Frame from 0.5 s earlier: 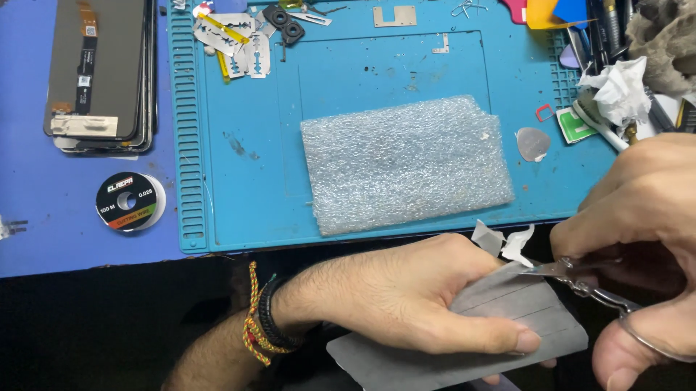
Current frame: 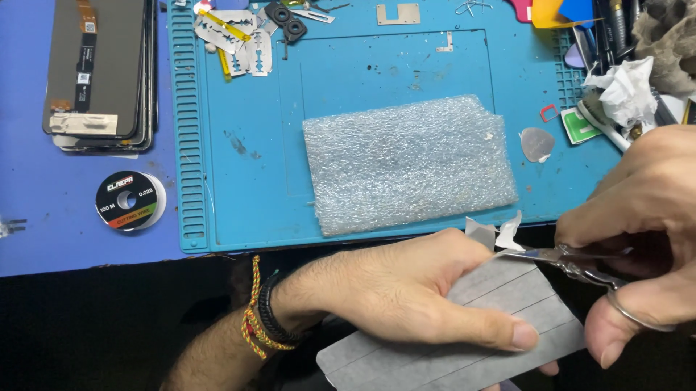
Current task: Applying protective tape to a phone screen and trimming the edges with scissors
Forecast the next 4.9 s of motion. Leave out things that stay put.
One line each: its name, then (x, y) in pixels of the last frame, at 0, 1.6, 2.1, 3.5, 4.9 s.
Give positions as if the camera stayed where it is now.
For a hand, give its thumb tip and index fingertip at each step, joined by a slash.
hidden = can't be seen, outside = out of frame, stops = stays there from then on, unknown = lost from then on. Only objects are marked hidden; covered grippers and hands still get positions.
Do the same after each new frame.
phone screen covered in white tape: (455, 335) (365, 190) (408, 172) (397, 166) (397, 166)
small metal scissors: (582, 267) hidden (650, 241) (672, 179) (625, 167)
white tape scraps: (495, 232) hidden (595, 190) hidden hidden
left hand: (528, 339)/(518, 343) (451, 131)/(455, 4) (460, 172)/(489, 88) (383, 283)/(401, 269) unknown

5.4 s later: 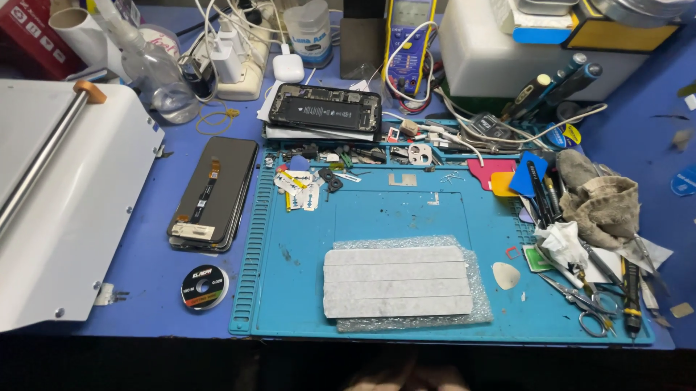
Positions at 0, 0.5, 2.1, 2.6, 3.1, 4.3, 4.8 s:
phone screen covered in white tape: (397, 282) (397, 282) (397, 282) (406, 276) (411, 279) (412, 265) (404, 263)

